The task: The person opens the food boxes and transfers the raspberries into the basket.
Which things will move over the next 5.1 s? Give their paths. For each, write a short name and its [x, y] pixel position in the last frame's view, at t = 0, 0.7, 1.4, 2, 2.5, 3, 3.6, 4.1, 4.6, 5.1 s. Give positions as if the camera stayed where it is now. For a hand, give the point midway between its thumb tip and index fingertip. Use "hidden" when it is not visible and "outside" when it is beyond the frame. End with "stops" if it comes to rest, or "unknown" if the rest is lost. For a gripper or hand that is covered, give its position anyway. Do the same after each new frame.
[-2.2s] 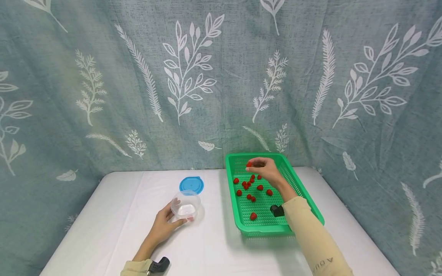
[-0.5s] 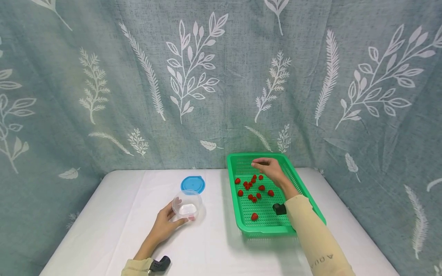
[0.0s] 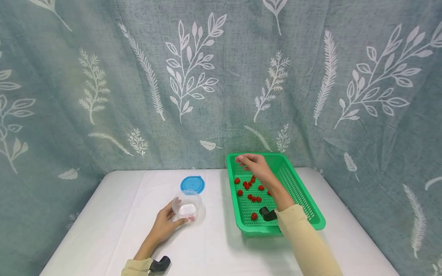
red raspberry: [191, 219] [191, 219] [191, 219] [191, 219] hidden hidden hidden hidden [187, 210] [186, 199]
right hand: [242, 158] [207, 182] [196, 200] [194, 205] [196, 209] [197, 208] [196, 208] [195, 209] [194, 208] [193, 197]

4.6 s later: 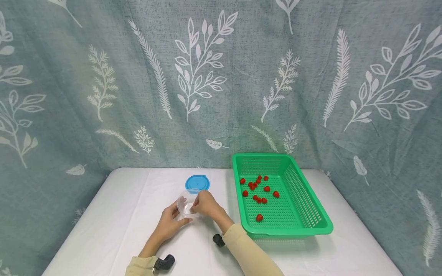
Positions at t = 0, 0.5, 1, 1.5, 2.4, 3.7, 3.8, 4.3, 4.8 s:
red raspberry: [192, 209] [191, 198] [192, 192] [192, 187] [214, 168] [255, 162] [256, 162] [259, 166] [260, 169]
right hand: [199, 207] [198, 196] [199, 191] [198, 186] [220, 170] [259, 161] [260, 162] [263, 166] [263, 168]

